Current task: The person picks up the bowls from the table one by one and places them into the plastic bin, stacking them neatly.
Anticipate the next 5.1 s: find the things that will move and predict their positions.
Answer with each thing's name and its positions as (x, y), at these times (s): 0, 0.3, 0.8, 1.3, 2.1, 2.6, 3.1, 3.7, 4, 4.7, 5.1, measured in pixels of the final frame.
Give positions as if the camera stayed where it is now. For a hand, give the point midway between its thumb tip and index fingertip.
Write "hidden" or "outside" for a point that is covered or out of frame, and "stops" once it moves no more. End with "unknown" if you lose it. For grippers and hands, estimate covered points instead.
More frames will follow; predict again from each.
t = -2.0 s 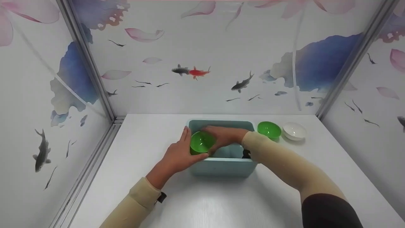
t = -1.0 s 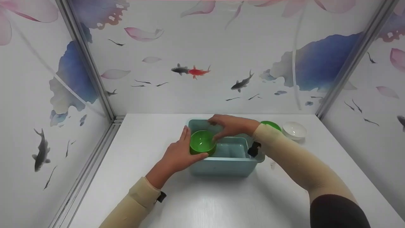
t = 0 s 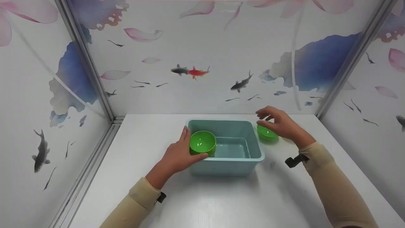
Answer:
right hand: (259, 120) (277, 123) (295, 129) (301, 133) (299, 128) stops

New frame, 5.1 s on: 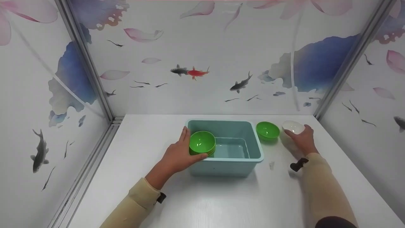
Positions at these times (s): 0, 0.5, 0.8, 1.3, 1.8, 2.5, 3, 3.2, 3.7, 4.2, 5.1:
white bowl: (293, 128) (292, 126) (291, 125) (286, 122) (279, 118) (269, 115) (262, 115) (259, 116) (251, 116) (241, 118) (223, 121)

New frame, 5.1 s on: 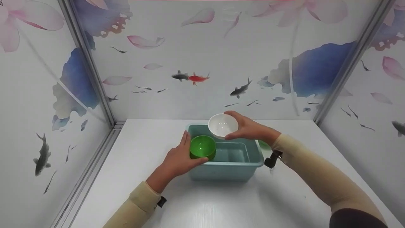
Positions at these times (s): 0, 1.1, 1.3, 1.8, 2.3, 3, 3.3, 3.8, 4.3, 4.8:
white bowl: (223, 125) (208, 132) (206, 133) (204, 135) (203, 137) (202, 141) (202, 142) stops
right hand: (226, 127) (211, 132) (210, 133) (207, 134) (206, 136) (205, 141) (205, 141) (206, 145) stops

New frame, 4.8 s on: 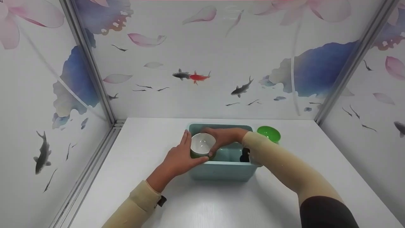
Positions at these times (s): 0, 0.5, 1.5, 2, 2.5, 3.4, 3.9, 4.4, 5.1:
right hand: (207, 144) (213, 136) (265, 116) (277, 126) (278, 131) (275, 133) (271, 134) stops

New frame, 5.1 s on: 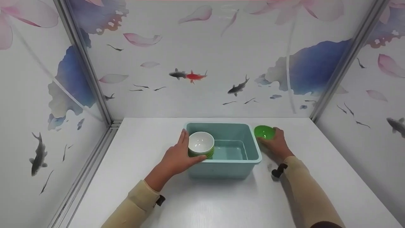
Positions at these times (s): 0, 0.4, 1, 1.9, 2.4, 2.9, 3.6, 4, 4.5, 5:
green bowl: (265, 133) (268, 129) (264, 122) (248, 121) (240, 122) (231, 123) (218, 124) (214, 123) (210, 121) (205, 124)
right hand: (269, 133) (272, 129) (268, 121) (252, 121) (243, 122) (235, 124) (222, 125) (218, 124) (214, 122) (209, 125)

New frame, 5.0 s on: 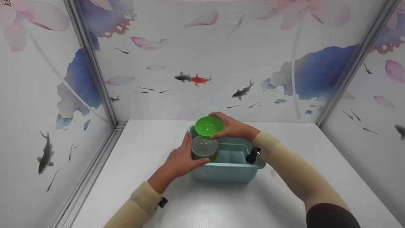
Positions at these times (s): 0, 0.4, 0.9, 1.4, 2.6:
green bowl: (209, 127) (207, 131) (205, 135) (204, 140) (205, 144)
right hand: (213, 128) (211, 131) (209, 135) (206, 139) (208, 144)

